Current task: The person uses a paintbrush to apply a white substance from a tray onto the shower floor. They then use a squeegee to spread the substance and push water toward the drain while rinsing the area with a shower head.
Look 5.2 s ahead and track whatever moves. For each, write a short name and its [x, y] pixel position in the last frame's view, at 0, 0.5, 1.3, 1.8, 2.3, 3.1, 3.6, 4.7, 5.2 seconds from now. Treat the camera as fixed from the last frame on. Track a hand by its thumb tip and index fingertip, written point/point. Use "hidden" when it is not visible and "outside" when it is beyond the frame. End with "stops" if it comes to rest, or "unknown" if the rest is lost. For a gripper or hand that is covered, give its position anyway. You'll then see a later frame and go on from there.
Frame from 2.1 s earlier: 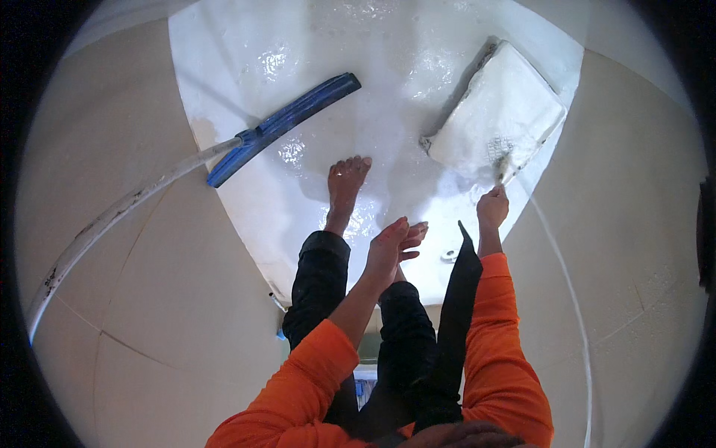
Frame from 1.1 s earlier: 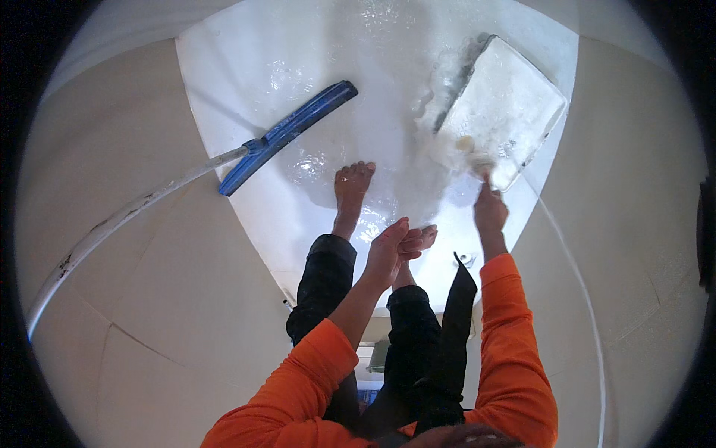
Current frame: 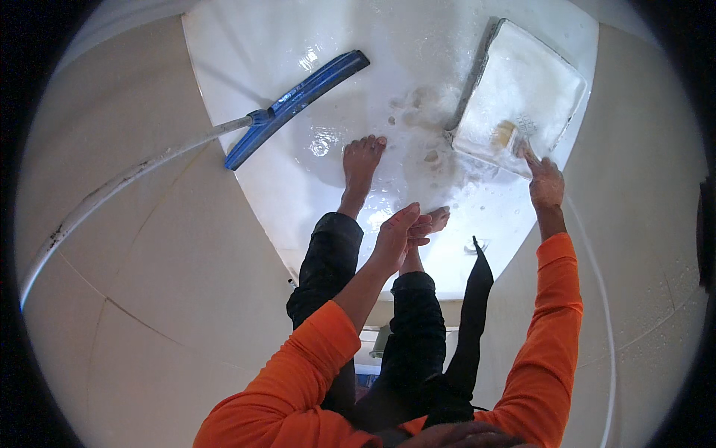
paintbrush: [518, 143] [487, 157] [574, 181] [536, 184] [544, 92] [523, 115] [573, 105] [524, 119] [516, 192]
left hand: [413, 208]/[419, 207] [416, 211]/[420, 211] [415, 211]/[421, 212] [415, 213]/[421, 212] [413, 211]/[419, 211] [416, 201]/[423, 205] [415, 202]/[422, 203] [455, 186]/[438, 173] [489, 125]/[478, 102]
right hand: [538, 172]/[527, 149] [513, 179]/[504, 156] [564, 192]/[565, 194] [534, 197]/[532, 200] [545, 115]/[545, 112] [532, 122]/[529, 120] [571, 110]/[572, 113] [524, 145]/[529, 140] [508, 212]/[505, 207]

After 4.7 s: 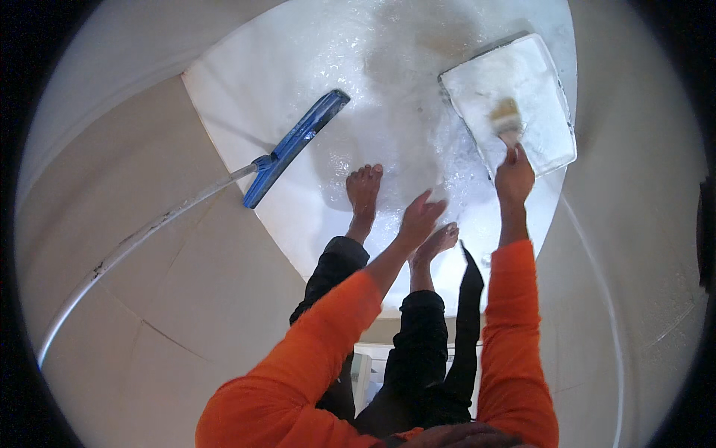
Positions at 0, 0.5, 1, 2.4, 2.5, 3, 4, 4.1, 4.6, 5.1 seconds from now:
paint-stained roller tray: [510, 106] [503, 115] [535, 115] [559, 140] [560, 142] [560, 147] [556, 156] [557, 154] [547, 149] [540, 137]
paintbrush: [508, 123] [514, 198] [505, 194] [545, 188] [552, 154] [545, 159] [514, 145] [530, 139] [530, 146] [491, 194]
left hand: [445, 204]/[433, 193] [473, 137]/[460, 116] [487, 160]/[480, 101] [531, 125]/[516, 107] [532, 131]/[516, 112] [524, 134]/[512, 113] [505, 151]/[495, 117] [506, 150]/[495, 116] [499, 143]/[486, 123] [482, 145]/[476, 104]
right hand: [512, 150]/[517, 143] [508, 220]/[506, 216] [496, 226]/[508, 211] [542, 227]/[546, 212] [551, 193]/[557, 176] [546, 193]/[549, 174] [514, 185]/[513, 169] [532, 174]/[534, 157] [520, 177]/[523, 160] [501, 227]/[498, 213]

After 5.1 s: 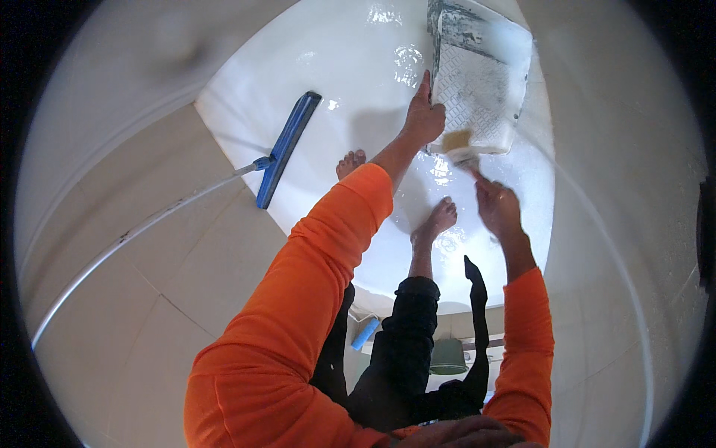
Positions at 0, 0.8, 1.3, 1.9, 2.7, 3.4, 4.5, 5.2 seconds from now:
paint-stained roller tray: [477, 78] [476, 92] [478, 92] [481, 92] [465, 108] [451, 116] [478, 96] [465, 96]
paintbrush: [463, 156] [449, 172] [442, 177] [467, 143] [437, 102] [491, 72] [493, 123] [468, 109]
left hand: [439, 109]/[426, 74] [436, 106]/[427, 93] [432, 100]/[427, 92] [438, 104]/[429, 93] [417, 132]/[412, 103] [414, 130]/[417, 88] [432, 137]/[447, 100] [426, 119]/[427, 79]
right hand: [481, 188]/[474, 175] [484, 191]/[473, 182] [465, 200]/[459, 187] [490, 172]/[486, 163] [460, 137]/[454, 118] [509, 112]/[506, 87] [496, 138]/[491, 144] [477, 154]/[479, 134]

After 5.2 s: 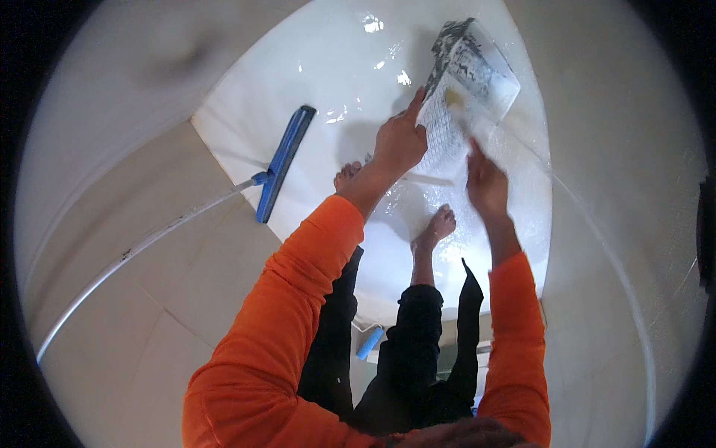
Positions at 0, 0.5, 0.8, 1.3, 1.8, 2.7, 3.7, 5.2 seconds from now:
paint-stained roller tray: [456, 103] [453, 72] [457, 81] [500, 94] [501, 74] [505, 106] [492, 125] [417, 116]
paintbrush: [461, 115] [499, 126] [518, 183] [528, 229] [525, 236] [527, 237] [533, 208] [510, 143]
left hand: [419, 128]/[418, 88] [425, 139]/[418, 92] [416, 101]/[407, 79] [466, 107]/[465, 102] [522, 97]/[460, 63] [509, 130]/[488, 111] [438, 155]/[447, 131] [399, 181]/[392, 148]
right hand: [472, 160]/[473, 140] [504, 157]/[503, 154] [517, 209]/[506, 207] [525, 255]/[518, 249] [523, 263]/[515, 258] [525, 266]/[513, 260] [530, 244]/[534, 229] [496, 184]/[509, 168]

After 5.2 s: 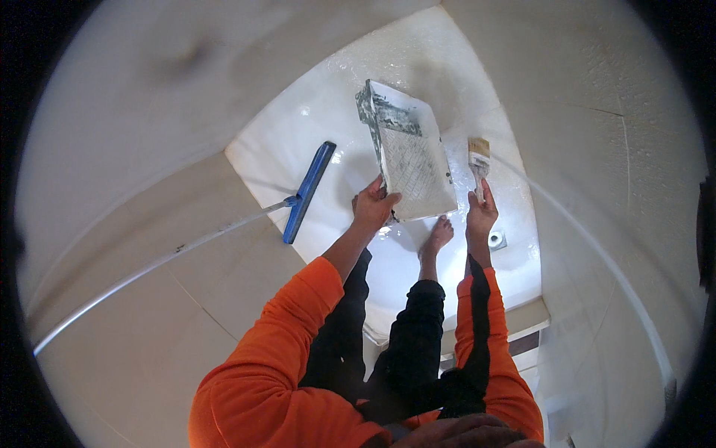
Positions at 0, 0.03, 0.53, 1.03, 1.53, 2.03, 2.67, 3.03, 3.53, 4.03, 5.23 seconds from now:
paint-stained roller tray: [408, 151] [410, 151] [422, 183] [499, 270] [522, 291] [510, 357] [505, 350] [495, 324] [496, 342] [509, 368] [510, 399]
paintbrush: [479, 162] [480, 163] [503, 232] [524, 315] [500, 353] [487, 357] [476, 365] stops
blue paint roller: [392, 358] [392, 358] [392, 358] [392, 358] [392, 358] [392, 358] [392, 358] [410, 340] [442, 399] [510, 354] [511, 383]
left hand: [399, 195]/[394, 174] [399, 196]/[394, 175] [402, 189]/[394, 170] [446, 212]/[444, 216] [477, 285]/[481, 256] [498, 327]/[500, 302] [513, 329]/[508, 314] [510, 331]/[504, 313] [498, 325]/[495, 312] [493, 315]/[494, 307] [522, 326]/[532, 296]
right hand: [471, 193]/[481, 181] [472, 194]/[482, 182] [493, 255]/[495, 248] [504, 334]/[505, 326] [482, 366]/[475, 359] [467, 364]/[462, 352] [403, 372]/[399, 365] [397, 323]/[386, 325] [422, 395]/[417, 390] [454, 368]/[448, 363] [475, 359]/[463, 359]

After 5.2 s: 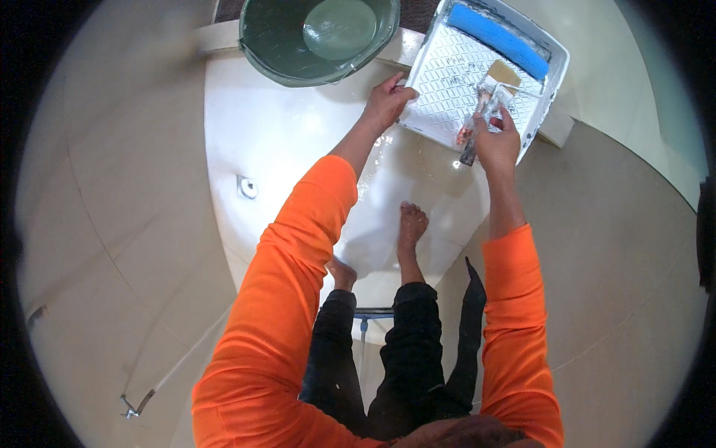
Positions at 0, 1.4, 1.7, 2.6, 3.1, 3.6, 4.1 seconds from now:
paint-stained roller tray: [483, 76] [456, 150] [456, 150] [456, 150] hidden hidden hidden
blue paint roller: [498, 43] [491, 86] [491, 86] [491, 86] hidden hidden hidden
left hand: [414, 94]/[401, 77] [232, 321]/[234, 315] [225, 321]/[228, 316] [269, 344]/[276, 334] [370, 360]/[380, 353] [346, 327]/[346, 319] [341, 357]/[340, 346]
right hand: [479, 116]/[503, 111] [248, 293]/[252, 283] [223, 320]/[225, 314] [231, 219]/[230, 212] [246, 244]/[241, 233] [321, 298]/[327, 290] [304, 304]/[319, 309]

